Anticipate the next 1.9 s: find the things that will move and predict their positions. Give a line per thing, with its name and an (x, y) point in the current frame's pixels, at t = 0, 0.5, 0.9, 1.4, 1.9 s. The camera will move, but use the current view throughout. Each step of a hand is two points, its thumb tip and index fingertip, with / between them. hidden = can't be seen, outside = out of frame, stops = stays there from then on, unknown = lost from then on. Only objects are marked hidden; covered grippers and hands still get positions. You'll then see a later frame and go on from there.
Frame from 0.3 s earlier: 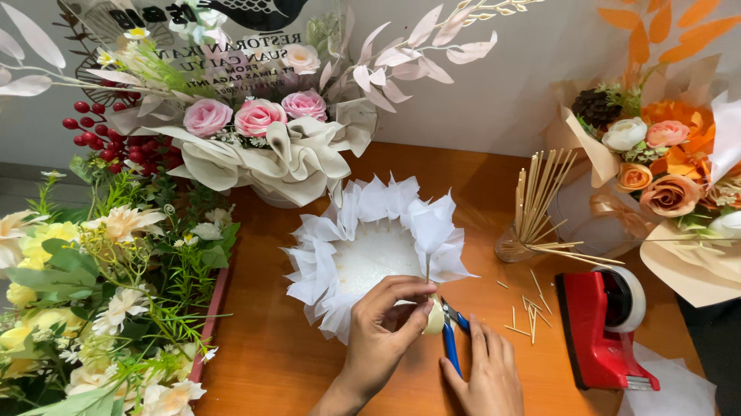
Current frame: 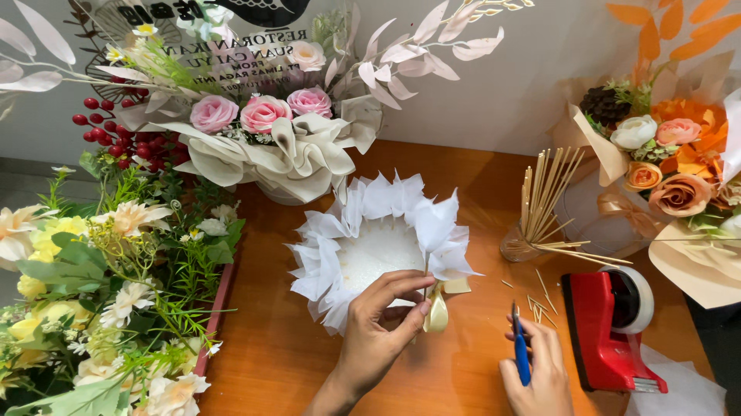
blue-handled cutting pliers: (520, 341) (447, 328) (444, 322) (455, 327) (458, 313)
white fabric petal on a wooden skewer: (432, 231) (435, 240) (430, 241) (443, 248) (422, 234)
left hand: (427, 305)/(434, 283) (407, 314)/(423, 289) (403, 313)/(419, 286) (430, 322)/(441, 296) (414, 313)/(425, 282)
right hand: (509, 361)/(509, 321) (429, 334)/(432, 307) (430, 323)/(435, 310) (439, 327)/(463, 335) (450, 328)/(474, 310)

